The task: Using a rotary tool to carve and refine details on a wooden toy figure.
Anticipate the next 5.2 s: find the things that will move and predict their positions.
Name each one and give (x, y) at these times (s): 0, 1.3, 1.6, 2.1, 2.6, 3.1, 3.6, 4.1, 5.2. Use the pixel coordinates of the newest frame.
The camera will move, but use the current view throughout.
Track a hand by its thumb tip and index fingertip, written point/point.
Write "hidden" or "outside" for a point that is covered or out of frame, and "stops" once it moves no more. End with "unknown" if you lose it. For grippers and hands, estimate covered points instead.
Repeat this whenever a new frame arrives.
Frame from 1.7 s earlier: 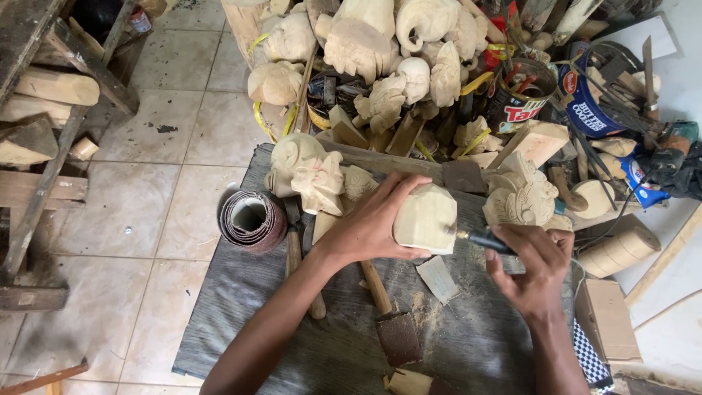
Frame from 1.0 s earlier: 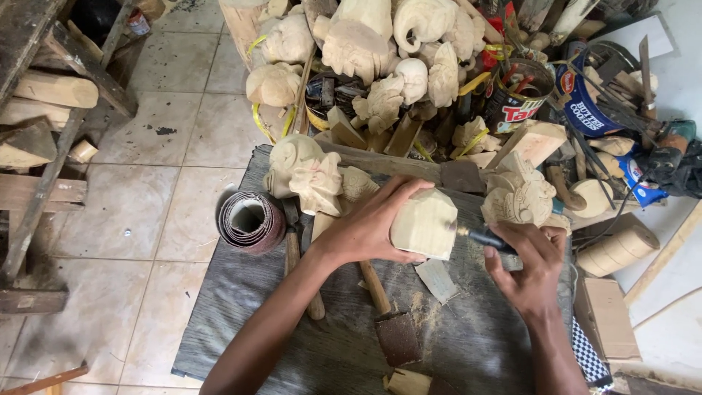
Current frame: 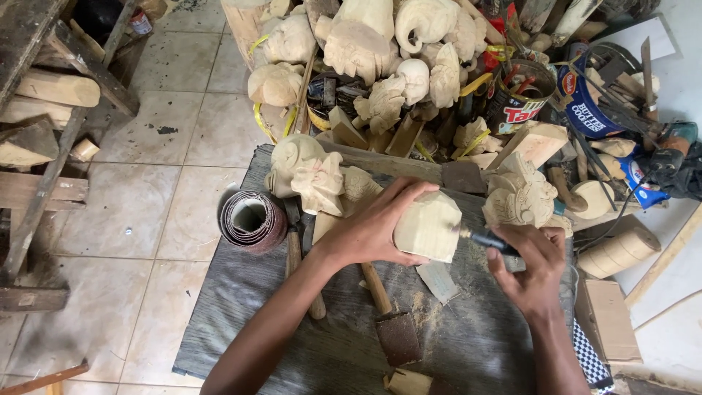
pale faceted wooden figure: (428, 226) (426, 224) (426, 224) (424, 219) (426, 219) (425, 216) stops
left hand: (417, 269)/(432, 185) (416, 266)/(429, 185) (416, 267)/(429, 184) (416, 262)/(426, 178) (418, 263)/(426, 178) (417, 258)/(423, 176) (418, 255)/(419, 173) (423, 249)/(415, 168) (428, 254)/(417, 172)
right hand: (491, 249)/(494, 232) (492, 247)/(497, 231) (492, 248)/(496, 232) (485, 253)/(487, 235) (481, 258)/(483, 240) (487, 256)/(485, 238) (486, 253)/(486, 235) (487, 254)/(489, 233) (488, 260)/(491, 239)

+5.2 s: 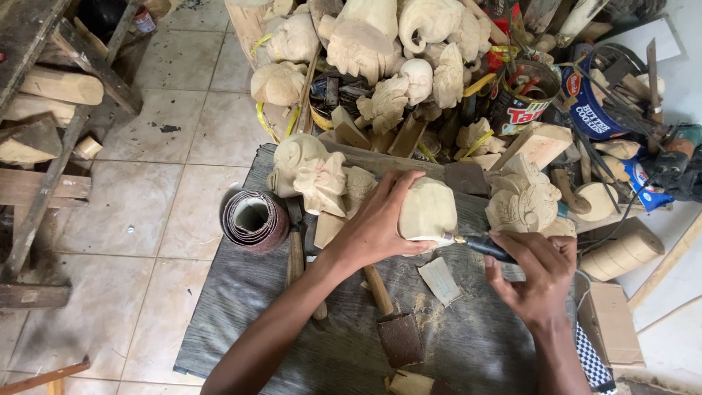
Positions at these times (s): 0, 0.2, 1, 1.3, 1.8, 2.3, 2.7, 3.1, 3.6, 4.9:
black corded rotary tool: (488, 247) (488, 246) (490, 244) (491, 243) (487, 240) (489, 236) (479, 236) (472, 240) stops
left hand: (431, 255)/(420, 173) (431, 257)/(419, 174) (427, 263)/(427, 181) (418, 265)/(427, 183) (427, 269)/(427, 178) (428, 268)/(425, 183) (421, 262)/(429, 182) (421, 260)/(433, 181) (419, 258)/(430, 183) (414, 253)/(423, 180)
right hand: (491, 262)/(494, 241) (490, 261)/(495, 242) (491, 257)/(496, 241) (492, 255)/(497, 239) (487, 250)/(492, 232) (484, 246)/(503, 224) (479, 246)/(477, 225) (473, 252)/(467, 229) (476, 250)/(468, 227) (471, 258)/(460, 236)

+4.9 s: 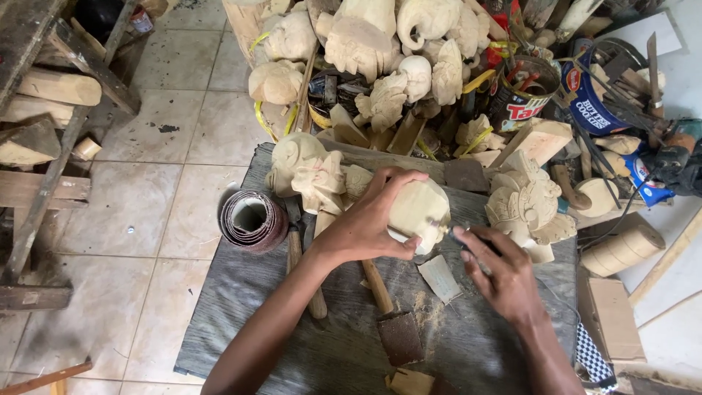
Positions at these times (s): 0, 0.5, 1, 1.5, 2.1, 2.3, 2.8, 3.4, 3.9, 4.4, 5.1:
left hand: (412, 252)/(421, 178) (423, 262)/(420, 178) (422, 253)/(413, 172) (420, 256)/(416, 175) (418, 257)/(422, 174) (417, 258)/(422, 175) (418, 259)/(425, 175) (417, 259)/(425, 176) (424, 267)/(427, 183) stops
right hand: (470, 256)/(458, 234) (462, 259)/(454, 237) (466, 262)/(453, 238) (468, 250)/(460, 230) (475, 250)/(463, 227) (474, 248)/(464, 224) (477, 243)/(470, 216) (477, 244)/(472, 214) stops

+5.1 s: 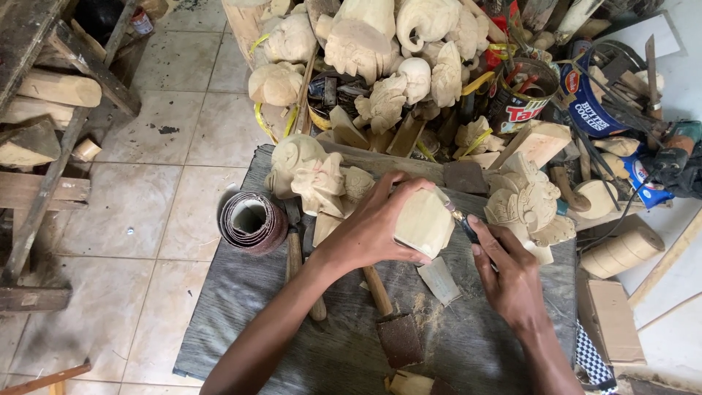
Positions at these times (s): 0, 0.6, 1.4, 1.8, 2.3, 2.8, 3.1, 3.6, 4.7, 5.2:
black corded rotary tool: (472, 233) (471, 233) (471, 231) (471, 233) (471, 233) (464, 248) (461, 251) (463, 245) (468, 238) (475, 211)
left hand: (425, 269)/(427, 186) (425, 269)/(427, 185) (422, 266)/(423, 183) (421, 267)/(424, 184) (423, 268)/(425, 183) (424, 265)/(424, 184) (423, 267)/(424, 184) (424, 264)/(421, 181) (430, 257)/(407, 173) (418, 250)/(388, 184)
right hand: (477, 246)/(477, 217) (476, 246)/(475, 218) (476, 244)/(475, 216) (475, 244)/(475, 217) (476, 245)/(475, 219) (465, 257)/(457, 234) (464, 261)/(455, 238) (462, 257)/(459, 230) (471, 248)/(464, 224) (477, 225)/(477, 198)

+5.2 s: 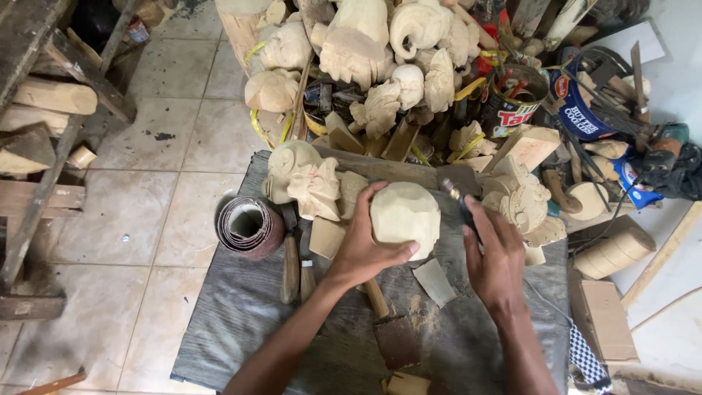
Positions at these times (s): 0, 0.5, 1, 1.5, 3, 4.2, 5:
black corded rotary tool: (467, 213) (471, 231) (468, 243) (466, 247) (472, 237) (466, 245) (461, 249)
left hand: (413, 252)/(382, 187) (422, 253)/(391, 187) (424, 251)/(393, 189) (425, 253)/(390, 193) (432, 248)/(402, 193) (428, 246)/(406, 193) (427, 246)/(406, 196)
right hand: (470, 227)/(469, 200) (470, 237)/(473, 214) (468, 248)/(466, 230) (463, 248)/(463, 234) (464, 244)/(462, 227) (458, 253)/(453, 235) (451, 254)/(452, 241)

